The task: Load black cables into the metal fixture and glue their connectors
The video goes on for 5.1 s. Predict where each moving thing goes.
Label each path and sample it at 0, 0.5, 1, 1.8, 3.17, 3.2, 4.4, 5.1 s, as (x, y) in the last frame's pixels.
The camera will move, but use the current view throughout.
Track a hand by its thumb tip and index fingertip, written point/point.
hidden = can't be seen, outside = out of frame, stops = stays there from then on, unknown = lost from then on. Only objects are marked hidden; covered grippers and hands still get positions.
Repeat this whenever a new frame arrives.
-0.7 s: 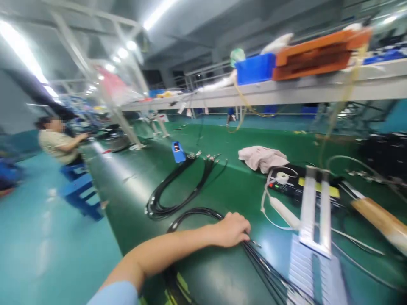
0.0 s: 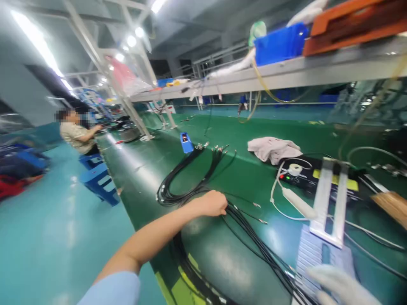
bundle of black cables: (207, 219) (208, 212) (208, 212) (208, 212) (208, 212) (208, 212) (191, 238) (194, 241)
black cable with metal connector: (237, 197) (238, 193) (305, 251) (305, 233) (299, 242) (300, 242) (284, 243) (284, 243)
black cable with metal connector: hidden hidden hidden hidden hidden hidden (241, 197) (245, 207)
left hand: (228, 213)/(225, 213) (237, 190)/(237, 192) (308, 249)/(309, 254) (304, 236)/(312, 242) (308, 270)/(324, 270) (306, 267)/(321, 267) (244, 197)/(244, 199) (242, 210)/(246, 203)

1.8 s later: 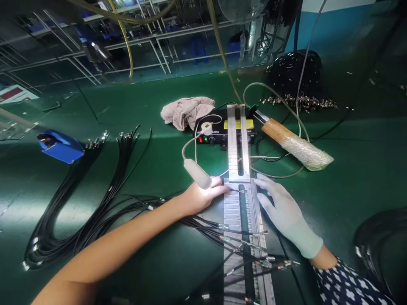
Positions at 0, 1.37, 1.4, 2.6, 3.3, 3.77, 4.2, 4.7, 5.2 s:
bundle of black cables: (127, 220) (127, 220) (127, 220) (78, 300) (110, 279) (99, 251) stops
black cable with metal connector: (219, 188) (215, 201) (215, 201) (200, 215) stops
black cable with metal connector: hidden hidden hidden (141, 195) (164, 195) (181, 215) (202, 212) (206, 215) (216, 210)
left hand: (221, 190)/(230, 188) (230, 214)/(240, 206) (228, 213)/(237, 205) (147, 192)/(151, 192) (162, 200)/(168, 188) (179, 216)/(183, 209) (207, 214)/(204, 214) (209, 218)/(213, 219) (227, 217)/(231, 215)
right hand: (260, 192)/(253, 182) (258, 211)/(249, 197) (258, 211)/(248, 197) (231, 297)/(225, 301) (257, 235)/(248, 237) (252, 235)/(244, 239) (265, 213)/(256, 215) (258, 204)/(249, 207) (256, 204)/(247, 206)

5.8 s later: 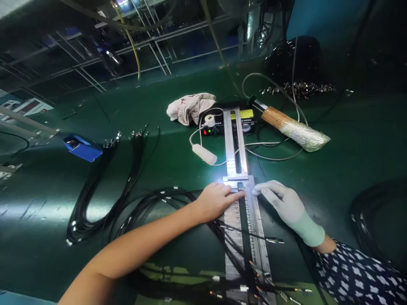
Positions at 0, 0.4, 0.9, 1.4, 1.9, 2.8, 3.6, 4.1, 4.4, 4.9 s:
black cable with metal connector: (221, 191) (209, 195) (209, 195) (209, 195) (209, 195) hidden hidden hidden hidden hidden
black cable with metal connector: hidden hidden hidden (219, 227) (214, 227) (214, 202) (218, 194) (219, 196) (225, 196) (230, 195)
left hand: (231, 197)/(243, 192) (220, 230)/(218, 222) (220, 262)/(220, 261) (218, 225)/(216, 231) (219, 232)/(214, 229) (218, 203)/(221, 204) (217, 198)/(229, 196) (219, 202)/(230, 196) (234, 203)/(245, 196) (234, 202)/(245, 196)
right hand: (263, 188)/(254, 191) (266, 197)/(257, 200) stops

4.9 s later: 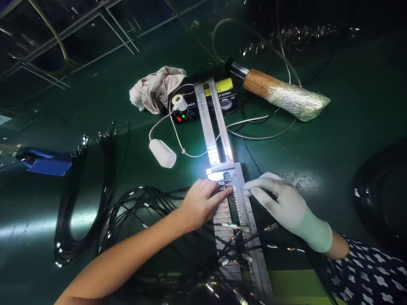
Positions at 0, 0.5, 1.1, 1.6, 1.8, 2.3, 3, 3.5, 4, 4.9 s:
black cable with metal connector: (213, 192) (212, 192) (207, 194) (192, 204) (192, 204) (192, 204) hidden hidden hidden hidden
black cable with metal connector: hidden hidden hidden (227, 244) (223, 232) (214, 228) (202, 201) (204, 196) (206, 195) (201, 200)
left hand: (220, 198)/(232, 188) (215, 199)/(225, 191) (217, 203)/(223, 194) (236, 240)/(237, 231) (224, 232)/(224, 227) (214, 223)/(214, 224) (201, 204)/(210, 200) (199, 203)/(214, 196) (197, 208)/(213, 196) (202, 221)/(204, 223)
right hand: (253, 187)/(243, 190) (253, 187)/(244, 190) (253, 194)/(244, 196) (244, 270)/(238, 268) (248, 280)/(244, 282) (230, 227)/(232, 225) (257, 189)/(252, 175) (255, 188)/(249, 177) (255, 186)/(249, 179) (255, 185)/(250, 181)

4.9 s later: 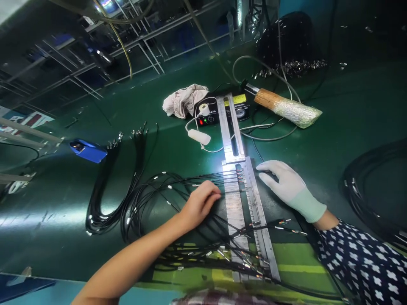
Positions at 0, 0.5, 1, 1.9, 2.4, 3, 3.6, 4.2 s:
black cable with metal connector: (219, 193) (221, 186) (222, 186) (229, 185) stops
left hand: (219, 196)/(220, 199) (212, 189)/(226, 186) (216, 189)/(228, 185) (235, 191)/(244, 184) (234, 190)/(243, 185) (242, 182)/(239, 186) (237, 180)/(236, 184) (232, 190)/(237, 183)
right hand: (262, 173)/(257, 171) (262, 173)/(257, 171) (258, 183)/(246, 181) (261, 182)/(246, 181) (260, 178)/(247, 179) stops

